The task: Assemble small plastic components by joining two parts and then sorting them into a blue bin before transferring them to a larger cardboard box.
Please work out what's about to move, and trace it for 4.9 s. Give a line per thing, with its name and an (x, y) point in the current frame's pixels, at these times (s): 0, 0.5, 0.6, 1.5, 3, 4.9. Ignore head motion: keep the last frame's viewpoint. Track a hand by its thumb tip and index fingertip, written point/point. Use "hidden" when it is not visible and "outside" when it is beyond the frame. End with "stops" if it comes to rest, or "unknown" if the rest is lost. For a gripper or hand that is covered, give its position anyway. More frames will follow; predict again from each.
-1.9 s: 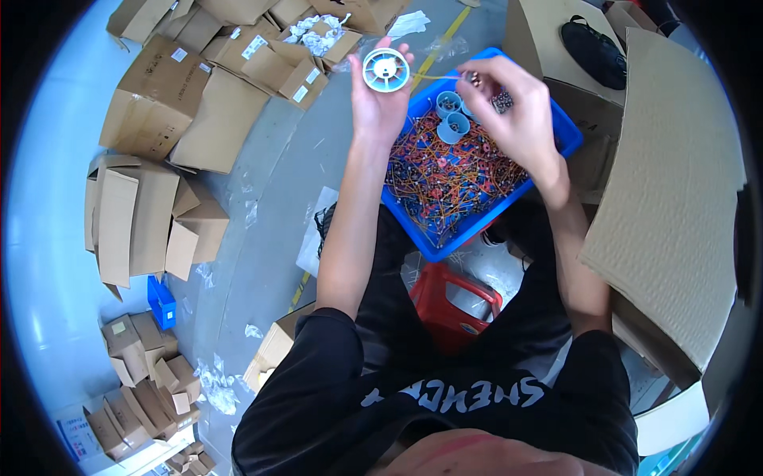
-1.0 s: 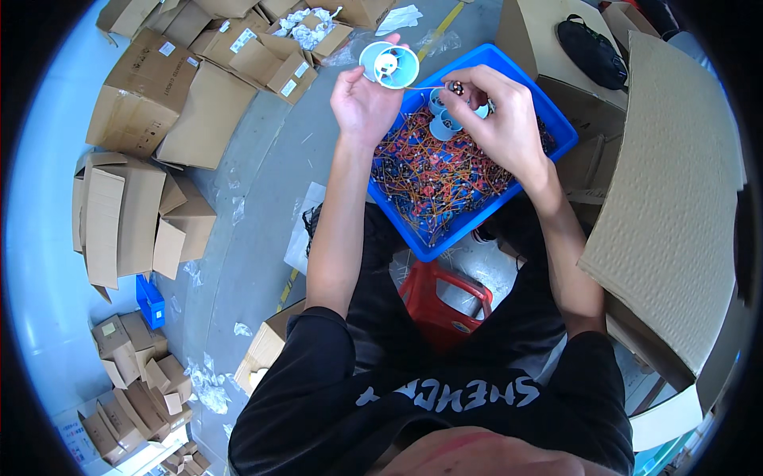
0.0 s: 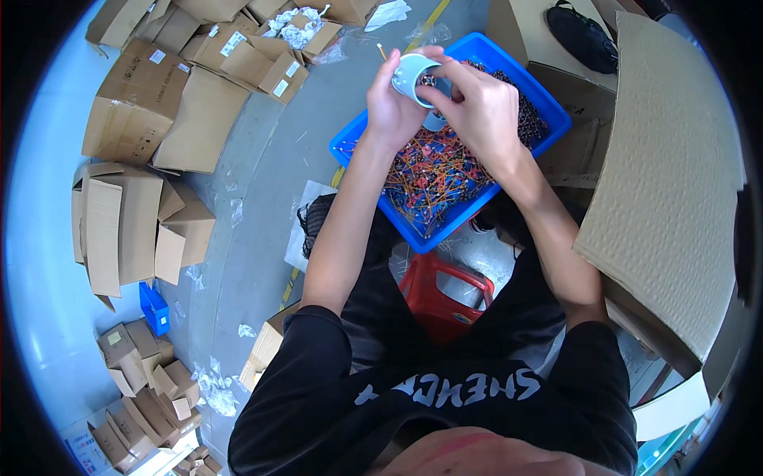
light blue plastic cup housing: (416, 79) (415, 86) (414, 88) (402, 96) (467, 99) (464, 124)
small socket with orange wire: (427, 81) (419, 87) (417, 86) (409, 92) (470, 99) hidden
left hand: (386, 49)/(436, 54) (396, 60)/(430, 64) (396, 63)/(429, 69) (388, 66)/(422, 69) (454, 84)/(450, 74) (413, 153)/(409, 150)
right hand: (426, 90)/(440, 73) (428, 99)/(430, 89) (425, 97)/(428, 91) (412, 92)/(420, 61) (463, 101)/(476, 90) (672, 197)/(671, 181)

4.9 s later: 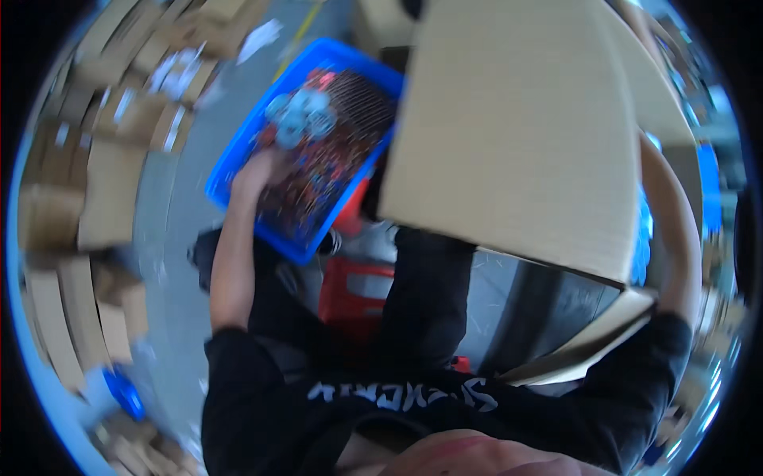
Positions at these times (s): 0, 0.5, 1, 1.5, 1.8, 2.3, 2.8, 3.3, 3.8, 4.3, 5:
light blue plastic cup housing: hidden (614, 329) (356, 132) (361, 111) (357, 107) (366, 101) (364, 100) (349, 117) (306, 108) (320, 78) (284, 82)
light blue plastic cup housing: hidden (650, 363) (368, 149) (363, 159) stops
small socket with orange wire: hidden hidden hidden hidden hidden (279, 159) (270, 134) (298, 97) (288, 72) (352, 31) (327, 72)
left hand: (303, 158)/(301, 156) (322, 155)/(322, 146) (321, 164)/(326, 156) (295, 146)/(295, 146) (283, 144)/(281, 146) (280, 155)/(270, 156) (278, 132)/(273, 134) (287, 84)/(292, 81) (288, 76)/(291, 65) (312, 84)/(325, 64) (306, 100)/(265, 72)
right hand: (581, 137)/(576, 123) (633, 352)/(650, 328) (366, 139)/(366, 132) (348, 115)/(365, 104) (338, 91)/(360, 95) (343, 84)/(363, 83) (342, 81)/(359, 82) (328, 101)/(335, 101) (298, 74)/(286, 78) (343, 43)/(351, 32) (326, 79)/(329, 56)

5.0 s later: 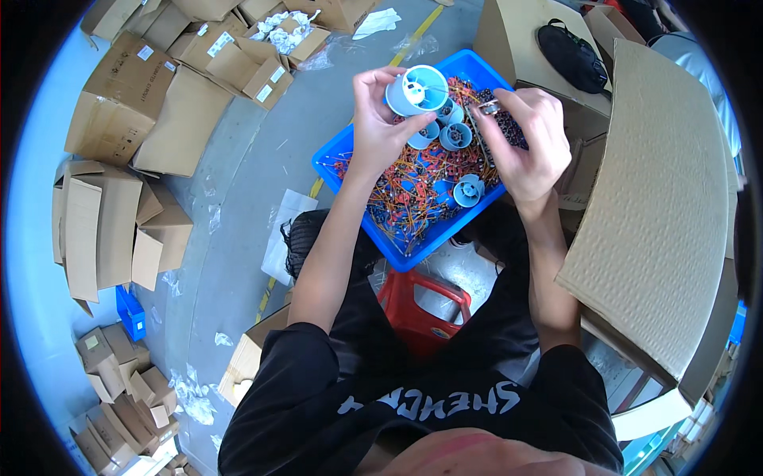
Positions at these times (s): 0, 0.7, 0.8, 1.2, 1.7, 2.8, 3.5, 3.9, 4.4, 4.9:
light blue plastic cup housing: (417, 92) (421, 98) (420, 98) (432, 104) (446, 115) (432, 104) (430, 101) (425, 101) (440, 117) (432, 119)
small socket with orange wire: (488, 107) (471, 110) (469, 110) (456, 108) (463, 117) (441, 104) (442, 104) (430, 102) (438, 112) (431, 118)
left hand: (437, 120)/(397, 73) (441, 121)/(398, 81) (440, 120)/(397, 81) (442, 128)/(412, 87) (444, 140)/(441, 99) (435, 133)/(426, 84) (435, 128)/(420, 84) (433, 122)/(412, 79) (449, 146)/(432, 84) (448, 131)/(442, 97)
right hand: (480, 113)/(500, 93) (466, 116)/(480, 99) (464, 118)/(478, 100) (450, 124)/(466, 112) (458, 122)/(467, 119) (432, 114)/(448, 107) (432, 111)/(442, 107) (429, 118)/(436, 106) (432, 118)/(443, 91) (430, 116)/(441, 93)

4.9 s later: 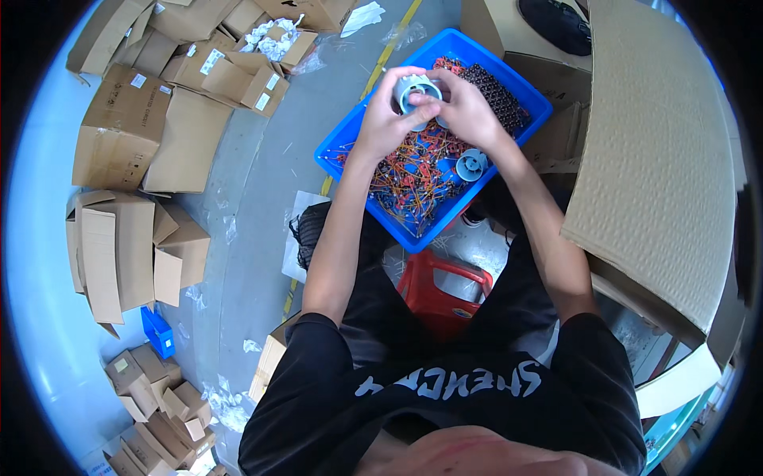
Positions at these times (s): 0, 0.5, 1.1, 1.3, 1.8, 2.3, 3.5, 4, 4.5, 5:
light blue plastic cup housing: (417, 96) (417, 107) (485, 123) (474, 128) (460, 129) stops
light blue plastic cup housing: (471, 164) (471, 164) (471, 164) (471, 164) (464, 168) (463, 110) (448, 119) (449, 124) (465, 136) (467, 154)
small socket with orange wire: (417, 96) (405, 97) (486, 122) (474, 129) (468, 129) (462, 130) stops
small socket with orange wire: hidden hidden hidden hidden hidden hidden (438, 86) (437, 96) (443, 114) (444, 136)
left hand: (436, 105)/(425, 75) (391, 78)/(393, 65) (441, 112)/(445, 100) (433, 158)/(427, 150) (418, 162)/(404, 154) (417, 148)/(401, 146) (403, 93)/(397, 87) (402, 94)/(396, 80) (383, 79)/(395, 77) (374, 79)/(377, 74)
right hand: (417, 94)/(425, 71) (424, 116)/(420, 84) (484, 124)/(487, 101) (477, 134)/(478, 115) (466, 161)/(469, 146) (486, 106)/(489, 108) (441, 79)/(432, 95) (440, 90)/(434, 104) (448, 113)/(450, 125) (446, 142)/(454, 148)

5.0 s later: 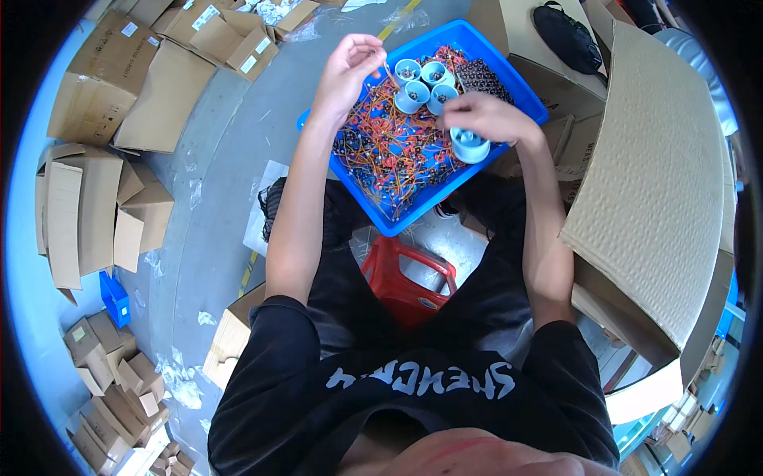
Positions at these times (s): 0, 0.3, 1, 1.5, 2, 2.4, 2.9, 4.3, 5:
light blue plastic cup housing: (470, 143) (481, 103) (408, 65) (365, 65) (363, 67) (360, 66) (374, 63) (412, 73) (404, 75)
small socket with orange wire: (441, 123) (468, 70) (487, 55) (427, 87) (422, 91) (415, 92) (422, 82) (420, 74) (414, 81)
left hand: (381, 52)/(385, 48) (391, 100)/(395, 98) (378, 51)/(407, 48) (341, 48)/(359, 43) (339, 49)/(358, 43) (335, 48)/(355, 42) (346, 48)/(370, 35) (383, 51)/(421, 53) (373, 53)/(410, 44)
right hand: (443, 129)/(449, 136) (470, 70)/(465, 83) (480, 56)/(484, 58) (424, 92)/(443, 98) (418, 97)/(435, 102) (413, 99)/(429, 102) (415, 91)/(435, 95) (416, 85)/(427, 77) (406, 96)/(420, 89)

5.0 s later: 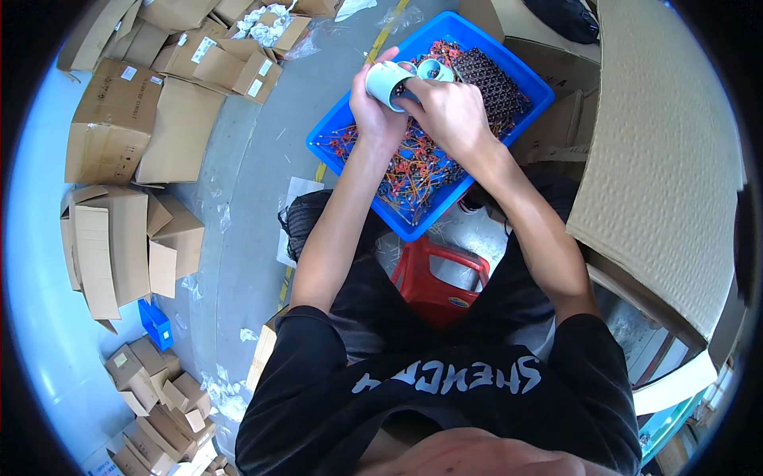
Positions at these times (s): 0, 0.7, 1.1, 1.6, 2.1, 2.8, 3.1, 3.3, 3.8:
light blue plastic cup housing: (390, 86) (382, 86) (387, 83) (403, 83) (405, 80) (410, 97) (427, 100) (421, 147) (421, 147)
small socket with orange wire: (401, 89) (394, 88) (389, 83) (409, 86) hidden hidden hidden (420, 147) (420, 147)
left hand: (362, 66)/(397, 50) (352, 65)/(391, 55) (354, 58)/(396, 58) (375, 61)/(388, 76) (374, 65)/(393, 66) (408, 66)/(406, 59) (434, 83)/(431, 72) (417, 114)/(421, 103) (430, 118)/(429, 107)
right hand: (401, 103)/(414, 93) (400, 97)/(412, 92) (401, 79)/(416, 57) (402, 85)/(411, 57) (394, 89)/(409, 59) (416, 100)/(430, 73) (429, 96)/(451, 79) (444, 121)/(461, 103) (448, 120)/(465, 117)

